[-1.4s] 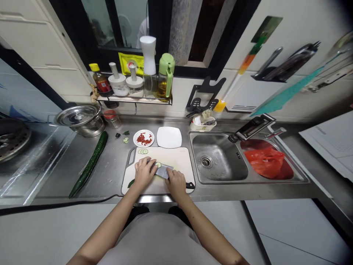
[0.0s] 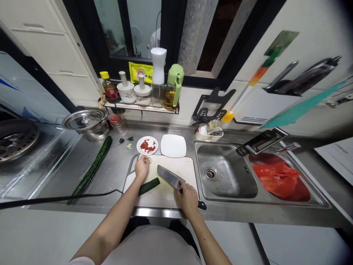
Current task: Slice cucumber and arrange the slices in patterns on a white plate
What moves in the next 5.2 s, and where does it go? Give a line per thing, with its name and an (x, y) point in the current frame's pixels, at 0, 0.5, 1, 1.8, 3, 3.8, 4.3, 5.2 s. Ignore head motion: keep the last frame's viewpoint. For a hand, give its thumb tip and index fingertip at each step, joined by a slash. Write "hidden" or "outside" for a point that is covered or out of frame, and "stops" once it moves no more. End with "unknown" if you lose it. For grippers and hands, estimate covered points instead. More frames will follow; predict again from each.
kitchen knife with black handle: (174, 181) (175, 180) (174, 181) (172, 178) (161, 182) (165, 193) (162, 186) (161, 186)
left hand: (147, 160)/(148, 159) (148, 160)/(149, 159) (147, 160)/(147, 158) (155, 183)/(155, 180) (155, 184)/(158, 180) stops
right hand: (180, 190)/(180, 181) (179, 188)/(181, 181) (179, 188)/(180, 182) (175, 185)/(175, 187) (167, 193)/(167, 192) (172, 205)/(171, 204) (169, 197)/(167, 196) (168, 198)/(167, 197)

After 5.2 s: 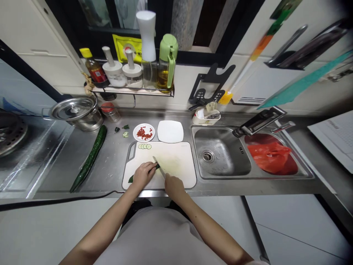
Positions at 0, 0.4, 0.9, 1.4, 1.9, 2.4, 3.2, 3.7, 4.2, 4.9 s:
kitchen knife with black handle: (161, 170) (160, 167) (159, 167) (159, 166) (162, 172) (161, 169) (158, 164) (162, 170) (159, 165) (168, 163)
right hand: (168, 180)/(167, 179) (166, 177)/(164, 175) (166, 176)/(164, 175) (166, 176)/(163, 174) (169, 182)/(167, 180) (167, 179)/(165, 177) (163, 172)/(161, 170) (169, 181)/(167, 179) (165, 174)/(163, 172) (172, 170)/(172, 168)

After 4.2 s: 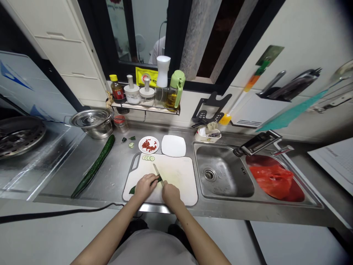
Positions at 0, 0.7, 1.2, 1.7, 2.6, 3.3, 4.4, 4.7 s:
kitchen knife with black handle: (161, 178) (169, 176) (168, 179) (173, 183) (176, 180) (177, 178) (171, 180) (167, 181)
thin cucumber slice: hidden (167, 169) (163, 171) (163, 175) (155, 159) stops
left hand: (156, 180)/(159, 177) (156, 180)/(157, 176) (156, 175)/(155, 173) (163, 173)/(164, 172) (152, 159)/(153, 157) (149, 157)/(149, 155) (153, 176)/(153, 175) (155, 180)/(156, 177)
right hand: (166, 187)/(164, 186) (173, 183)/(173, 181) (172, 188)/(173, 178) (175, 190)/(175, 180) (182, 188)/(182, 181) (181, 185)/(182, 181) (175, 187)/(174, 188) (172, 189)/(171, 191)

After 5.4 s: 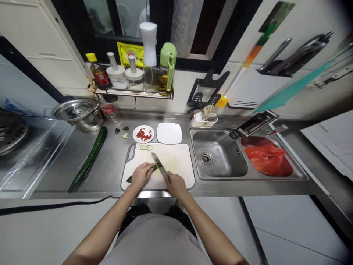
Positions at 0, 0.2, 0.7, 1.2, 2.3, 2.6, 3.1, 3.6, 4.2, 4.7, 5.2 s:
kitchen knife with black handle: (162, 169) (162, 169) (161, 168) (159, 166) (157, 164) (161, 172) (158, 168) (156, 164) (161, 172) (158, 168) (155, 162)
right hand: (167, 176)/(167, 177) (167, 176)/(167, 177) (166, 176)/(166, 176) (165, 176)/(164, 175) (163, 174)/(162, 173) (168, 182)/(166, 181) (164, 176)/(163, 175) (161, 172)/(160, 171) (167, 181)/(165, 180) (164, 176)/(163, 176) (161, 170)/(159, 169)

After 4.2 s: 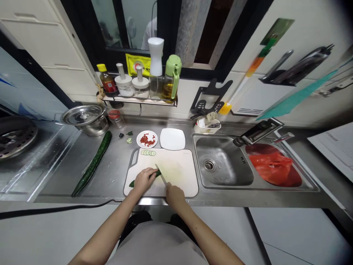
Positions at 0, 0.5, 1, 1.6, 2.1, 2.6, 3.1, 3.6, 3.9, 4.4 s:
kitchen knife with black handle: (163, 179) (161, 175) (158, 168) (162, 176) (165, 178) (169, 174) (171, 173) (173, 178) (177, 176) (179, 177)
thin cucumber slice: hidden hidden hidden hidden hidden (167, 171) (166, 167) (166, 171) (159, 161) (155, 154)
left hand: (155, 173)/(158, 171) (155, 173)/(158, 170) (155, 173)/(158, 170) (155, 173)/(158, 170) (153, 170)/(156, 168) (152, 168)/(153, 166) (158, 166)/(158, 162) (164, 168)/(166, 168) (157, 160)/(157, 160) (152, 154)/(153, 153)
right hand: (169, 189)/(168, 188) (167, 183)/(165, 183) (163, 177)/(162, 175) (169, 186)/(167, 185) (172, 186)/(171, 186) (174, 181)/(173, 179) (175, 182)/(174, 172) (176, 184)/(175, 174) (183, 186)/(182, 176) (184, 186)/(184, 177)

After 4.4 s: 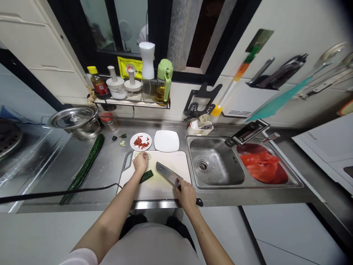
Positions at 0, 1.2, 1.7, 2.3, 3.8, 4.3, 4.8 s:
kitchen knife with black handle: (173, 178) (171, 176) (168, 174) (159, 177) (155, 176) stops
left hand: (146, 156)/(147, 155) (139, 159)/(139, 157) (141, 170)/(143, 169) (149, 175)/(151, 173) stops
right hand: (178, 187)/(178, 179) (176, 184)/(176, 179) (173, 182)/(172, 180) (165, 184)/(163, 184) (162, 187)/(160, 185) (163, 189)/(161, 187) (161, 186)/(159, 185)

